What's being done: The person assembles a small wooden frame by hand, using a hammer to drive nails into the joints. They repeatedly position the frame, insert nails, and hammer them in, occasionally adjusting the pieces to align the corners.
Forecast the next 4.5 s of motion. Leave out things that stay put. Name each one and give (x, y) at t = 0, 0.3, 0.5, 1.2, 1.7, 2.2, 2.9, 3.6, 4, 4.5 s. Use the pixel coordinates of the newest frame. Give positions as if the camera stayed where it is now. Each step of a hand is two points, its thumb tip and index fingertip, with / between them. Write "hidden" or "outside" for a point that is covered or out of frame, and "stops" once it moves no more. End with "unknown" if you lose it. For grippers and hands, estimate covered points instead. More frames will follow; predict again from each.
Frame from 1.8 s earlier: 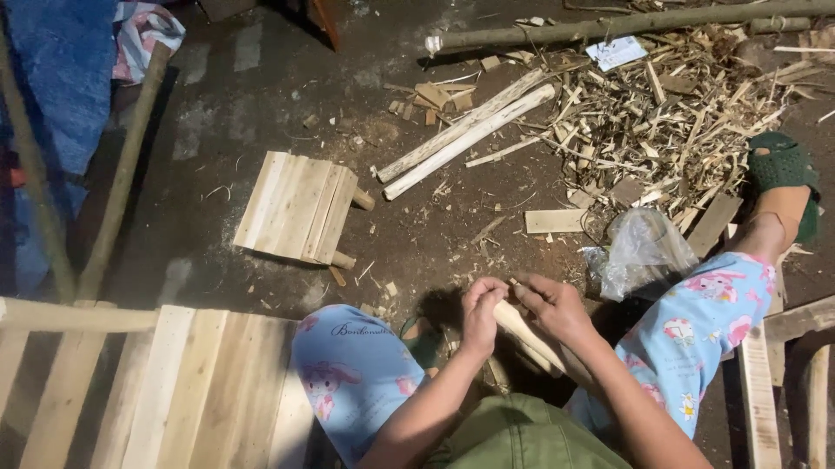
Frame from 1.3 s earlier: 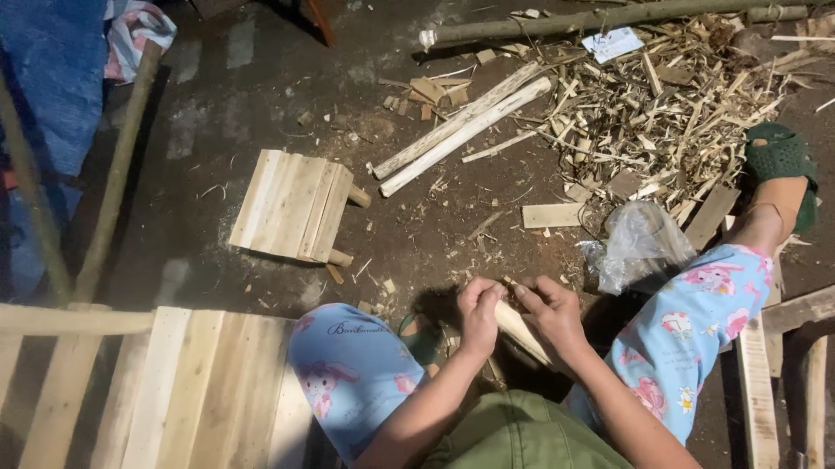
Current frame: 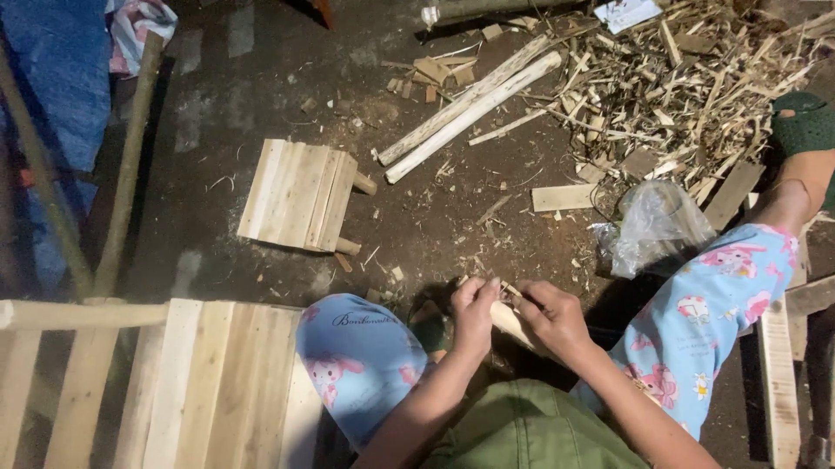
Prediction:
left hand: (496, 277)/(496, 293) (498, 273)/(492, 279) (499, 280)/(485, 273) (492, 286)/(509, 285) (497, 288)/(511, 290) (500, 286)/(512, 291) (490, 281)/(503, 289) (495, 282)/(504, 287) (495, 286)/(502, 293) (491, 281)/(494, 282)
right hand: (516, 300)/(516, 292) (513, 303)/(510, 295) (511, 310)/(506, 303) (505, 314)/(507, 305) (505, 311)/(510, 308) (508, 311)/(515, 315) (513, 312)/(515, 309) (510, 314)/(515, 313) (496, 310)/(508, 306) (491, 303)/(506, 299)

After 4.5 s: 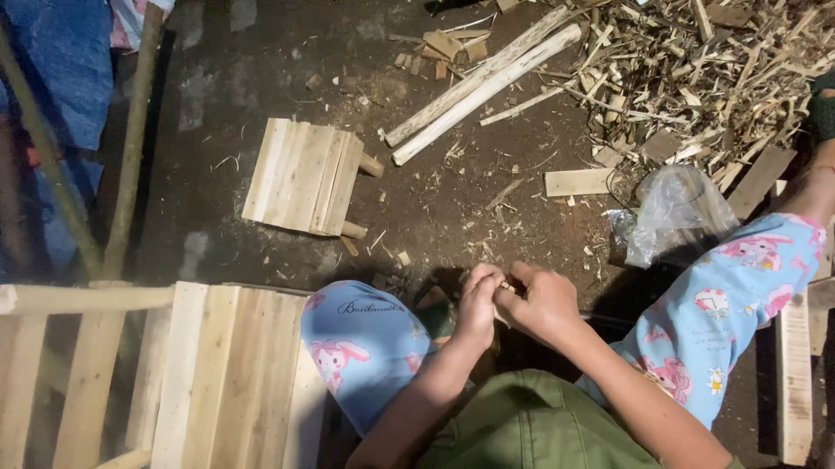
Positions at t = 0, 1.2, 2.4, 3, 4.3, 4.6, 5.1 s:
small wooden frame: (519, 328) (514, 326) (536, 333) (531, 333) (520, 204) (513, 213) (525, 203)
left hand: (501, 273)/(504, 274) (501, 272)/(502, 275) (502, 275)/(501, 278) (493, 281)/(498, 282) (473, 260)/(470, 256) (477, 268)/(475, 267) (498, 269)/(493, 267)
right hand: (501, 296)/(516, 292) (501, 298)/(513, 296) (514, 306)/(513, 294) (539, 355)/(522, 293) (504, 269)/(501, 247) (534, 269)/(533, 252) (528, 275)/(529, 269)

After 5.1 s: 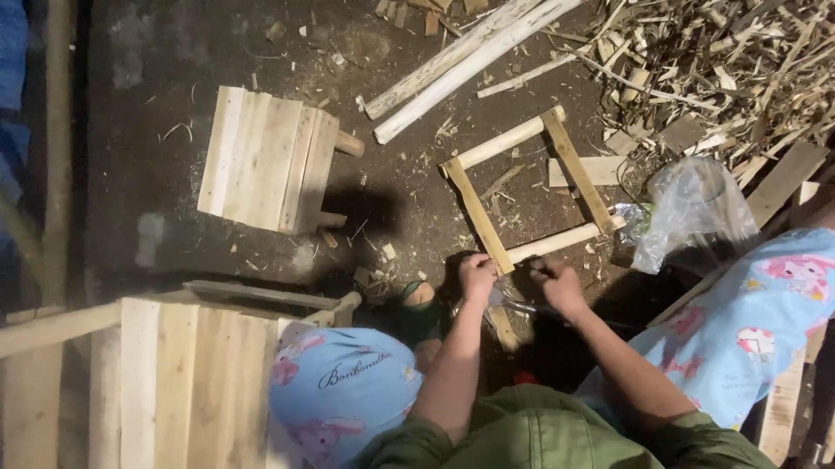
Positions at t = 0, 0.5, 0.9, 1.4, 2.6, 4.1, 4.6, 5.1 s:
right hand: (530, 276)/(531, 268) (508, 275)/(506, 268) (503, 275)/(501, 265) (500, 275)/(501, 268) (505, 271)/(508, 266) (505, 271)/(506, 267) (506, 271)/(506, 268) (526, 305)/(527, 293)

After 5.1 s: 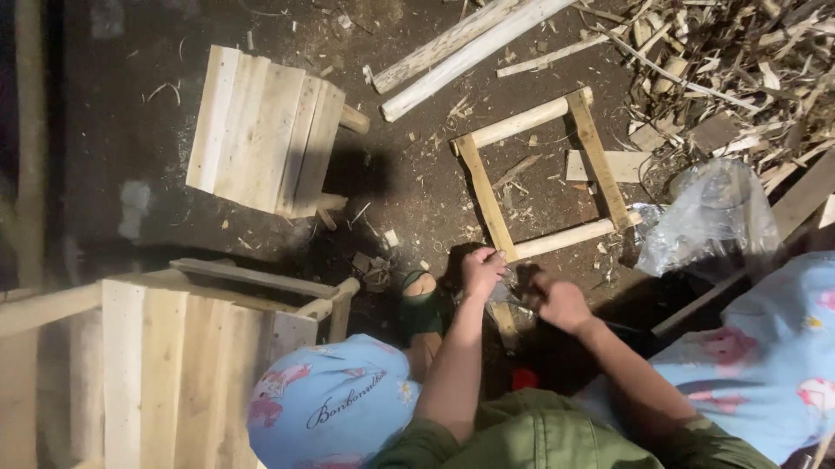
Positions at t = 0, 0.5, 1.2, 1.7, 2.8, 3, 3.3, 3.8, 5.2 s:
claw hammer: (524, 301) (538, 308) (545, 288) (547, 282) (544, 279) (549, 274) (546, 273) (557, 267) (542, 278)
right hand: (531, 300)/(533, 289) (523, 311)/(528, 297) (538, 292)/(545, 296) (544, 285)/(548, 287) (537, 286)/(541, 284) (548, 280)/(550, 283) (542, 280)/(546, 286) (557, 275)/(558, 284) (542, 290)/(548, 286)

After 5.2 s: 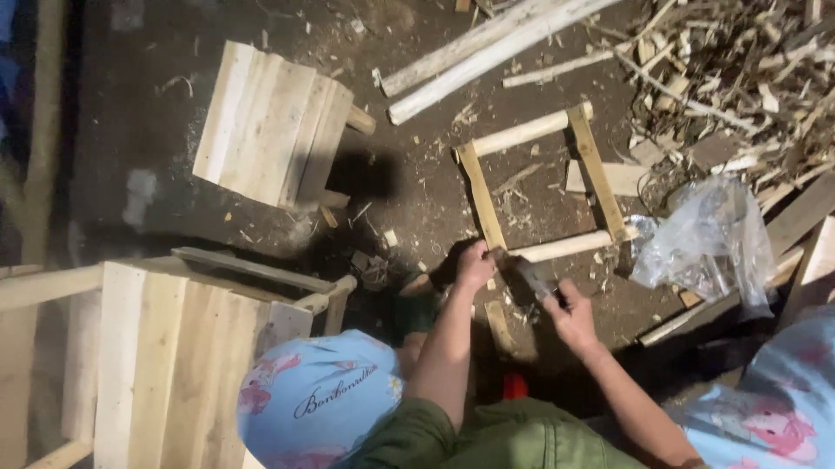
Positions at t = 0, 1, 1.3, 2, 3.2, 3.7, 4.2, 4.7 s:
small wooden frame: (541, 184) (543, 184) (545, 187) (542, 186) (558, 192) (584, 185) (558, 301) (531, 322)
claw hammer: (544, 288) (562, 283) (538, 292) (578, 293) (582, 354) outside stops
left hand: (495, 257)/(493, 259) (501, 257)/(498, 257) (511, 254)/(497, 258) (503, 250)/(493, 257) (522, 260)/(513, 251) (572, 228)/(563, 229) (554, 314)/(561, 274) (550, 385)/(552, 361)
right hand: (543, 300)/(550, 297) (556, 297)/(565, 302) (538, 301)/(546, 299) (571, 302)/(577, 303) (560, 312)/(575, 293) (551, 271)/(561, 255) (545, 331)/(551, 319) (537, 372)/(536, 337)

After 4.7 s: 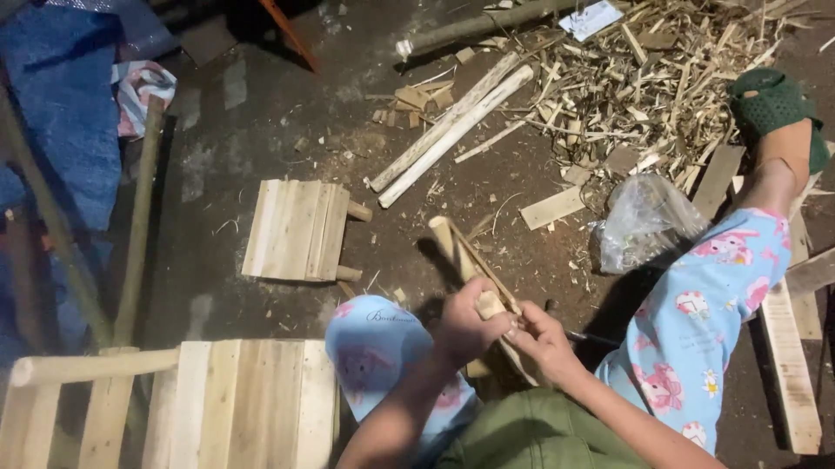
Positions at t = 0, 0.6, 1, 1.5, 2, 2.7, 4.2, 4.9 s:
small wooden frame: (485, 289) (484, 289) (486, 299) (482, 304) (492, 303) (508, 298) (503, 314) (499, 318)
left hand: (505, 321)/(501, 303) (505, 326)/(502, 305) (536, 332)/(520, 306) (544, 341)/(520, 303) (549, 359)/(528, 314) (530, 316)/(536, 309) (545, 297)/(551, 281) (548, 296)/(568, 278)
right hand: (511, 337)/(502, 311) (524, 334)/(520, 303) (537, 310)/(527, 301) (545, 302)/(534, 299) (552, 327)/(540, 308) (567, 317)/(557, 305) (560, 292)/(599, 282) (570, 295)/(588, 297)

